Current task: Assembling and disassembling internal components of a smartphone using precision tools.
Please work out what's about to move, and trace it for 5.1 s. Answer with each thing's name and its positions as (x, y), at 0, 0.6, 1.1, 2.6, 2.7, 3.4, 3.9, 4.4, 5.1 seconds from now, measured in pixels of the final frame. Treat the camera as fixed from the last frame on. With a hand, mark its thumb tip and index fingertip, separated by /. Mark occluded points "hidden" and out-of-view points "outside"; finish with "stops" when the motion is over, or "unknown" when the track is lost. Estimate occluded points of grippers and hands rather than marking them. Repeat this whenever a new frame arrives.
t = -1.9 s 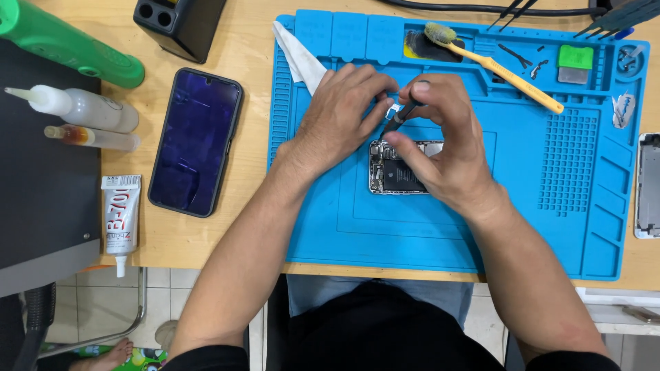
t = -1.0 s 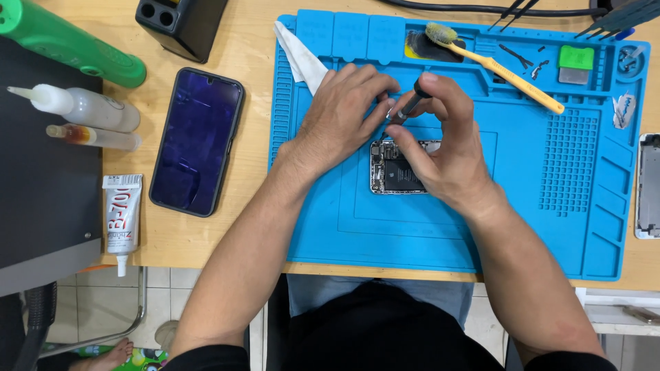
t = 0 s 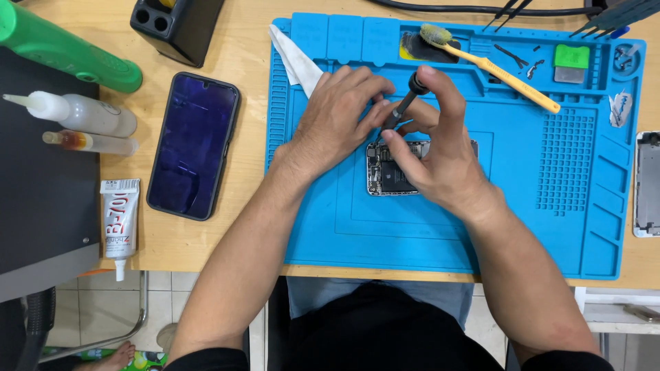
precision screwdriver: (399, 110) (404, 112) (653, 81) outside outside (399, 135) (392, 140) (393, 130) (393, 134)
left hand: (395, 104)/(391, 96) (388, 105)/(389, 99) (390, 102)/(392, 95) (390, 101)/(394, 94) (390, 101)/(394, 94) (389, 102)/(389, 96) (389, 104)/(390, 97) (395, 124)/(398, 106) (395, 116)/(396, 101)
right hand: (384, 135)/(420, 74) (396, 127)/(425, 81) outside (647, 84)/(643, 81) outside (379, 150)/(421, 119) (377, 152)/(408, 124) (388, 149)/(403, 126) (389, 144)/(408, 114)

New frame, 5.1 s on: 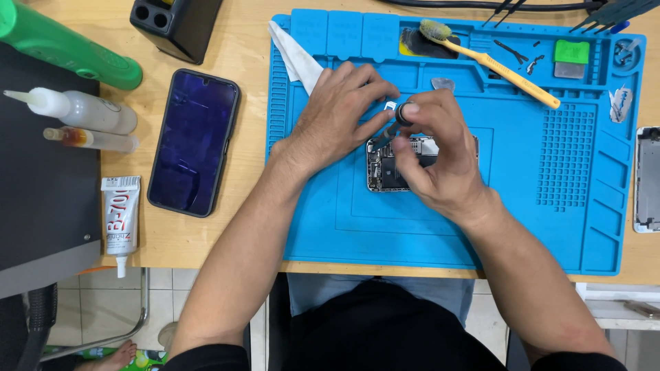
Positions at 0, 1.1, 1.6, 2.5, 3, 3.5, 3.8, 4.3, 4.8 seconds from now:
precision screwdriver: (392, 129) (391, 121) (402, 119) (406, 133) (411, 133) (417, 130) (494, 105) (504, 105) (512, 108)
left hand: (395, 112)/(396, 97) (394, 109)/(394, 97) (396, 112)/(396, 97) (392, 109)/(395, 98) (393, 110)/(395, 97) (392, 110)/(395, 97) (374, 148)/(365, 136) (378, 146)/(365, 158) (366, 135)/(362, 135)
right hand: (388, 140)/(407, 109) (384, 144)/(412, 96) (393, 137)/(429, 95) (394, 150)/(431, 125) (398, 148)/(439, 122) (404, 144)/(449, 117) (469, 113)/(563, 94) (479, 115)/(578, 90) (487, 119)/(587, 87)

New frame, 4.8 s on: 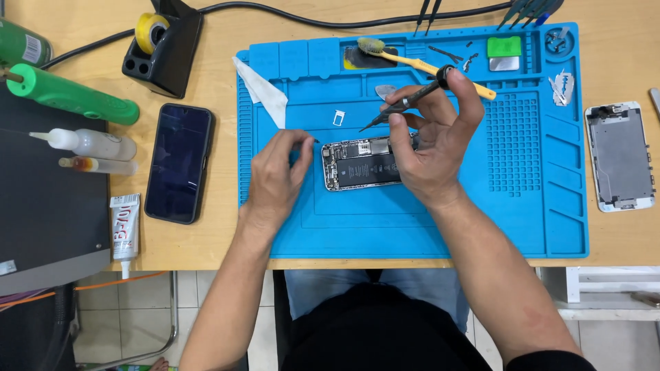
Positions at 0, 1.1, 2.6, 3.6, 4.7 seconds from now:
precision screwdriver: (404, 103) (589, 144) (547, 143) (592, 135) (628, 157)
small square camera module: (313, 140) (540, 131) (514, 137) (501, 119) hidden
left hand: (311, 141)/(309, 141) (557, 127)/(552, 139) (521, 133)/(527, 138) (492, 123)/(510, 122) (500, 97)/(498, 104)
right hand: (396, 115)/(446, 78) (548, 133)/(545, 142) (527, 141)/(521, 143) (558, 129)/(553, 130) (588, 136)/(584, 136)

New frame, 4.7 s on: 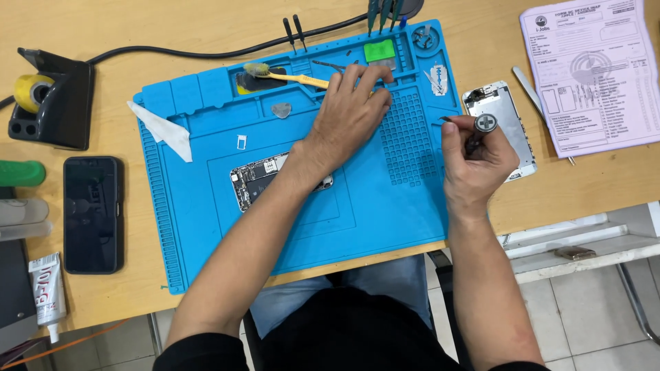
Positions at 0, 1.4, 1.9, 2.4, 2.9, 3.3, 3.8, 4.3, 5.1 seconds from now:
precision screwdriver: (477, 136) (392, 153) (401, 163) stops
smartphone in black case: (94, 214) (85, 213) (472, 201) (640, 252) outside (651, 251) (637, 241) (573, 236) hidden
white desk drawer: (581, 245) (581, 245) (581, 245) (581, 245) (581, 245) (581, 245) (581, 245) (581, 245) (540, 234)
left hand: (381, 96)/(378, 103) (120, 213)/(43, 183) (460, 269)/(430, 159) (497, 306)/(516, 269) (490, 336)/(518, 294) (463, 334)/(485, 305) (350, 304)/(353, 279) (333, 295)/(334, 270) (285, 269)/(278, 240)
right hand: (450, 121)/(451, 122) (381, 165)/(377, 148) (490, 251)/(451, 194) outside/(635, 216) (653, 268)/outside outside outside/(658, 219) outside/(650, 249) (638, 231)/(643, 215)

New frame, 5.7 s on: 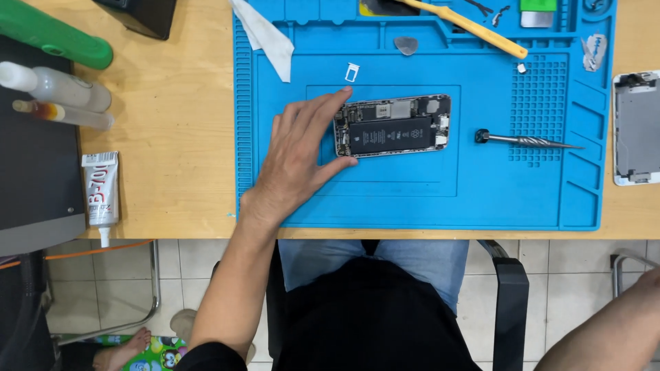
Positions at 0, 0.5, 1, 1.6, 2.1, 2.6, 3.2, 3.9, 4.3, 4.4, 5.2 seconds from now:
precision screwdriver: (527, 141) (527, 141) (527, 141) (527, 141) (527, 141) (527, 141) (527, 141) (529, 145) (611, 160) (605, 155) (478, 136)
opened phone chassis with battery: (392, 126) (393, 128) (394, 127) (392, 127) (391, 126) (390, 126) (391, 127) (395, 128) (390, 141) (391, 142) (373, 189)
left hand: (358, 164)/(346, 93) (356, 162)/(345, 133) (356, 159)/(345, 140) (354, 162)/(345, 141) (354, 158)/(345, 142) (354, 157)/(342, 146) (354, 159)/(343, 149) (381, 162)/(376, 90) (368, 179)/(359, 116) (363, 181)/(347, 123) (348, 210)/(350, 173)

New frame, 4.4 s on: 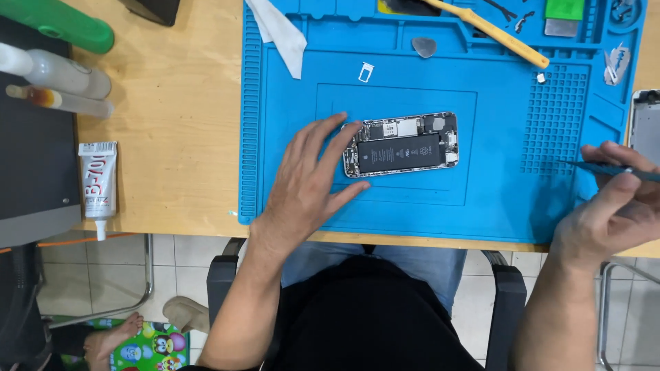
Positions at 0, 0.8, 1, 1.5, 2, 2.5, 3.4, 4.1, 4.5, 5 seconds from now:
precision screwdriver: (619, 170) (490, 143) (498, 148) stops
opened phone chassis with battery: (400, 144) (379, 193) (375, 192) (377, 193) (372, 194) (376, 192) (393, 192) (387, 197) (379, 191) (379, 191)
phone logic board: (390, 129) (390, 129) (390, 129) (390, 129) (390, 129) (390, 129) (384, 175) (390, 179) (339, 131) (287, 128)
left hand: (370, 184)/(358, 124) (354, 214)/(359, 178) (354, 209)/(360, 183) (353, 209)/(363, 184) (353, 210)/(357, 182) (353, 207)/(367, 177) (374, 193)/(376, 169) (378, 178)/(376, 171) (332, 139)/(335, 130) (287, 146)/(285, 115)
right hand: (631, 176)/(626, 152) (482, 148)/(487, 130) (437, 174)/(443, 170) (407, 180)/(411, 177) (407, 183)/(410, 176) (400, 196)/(401, 174) (396, 193)/(404, 182) (392, 196)/(406, 170) (410, 183)/(417, 157) (418, 175)/(413, 159)

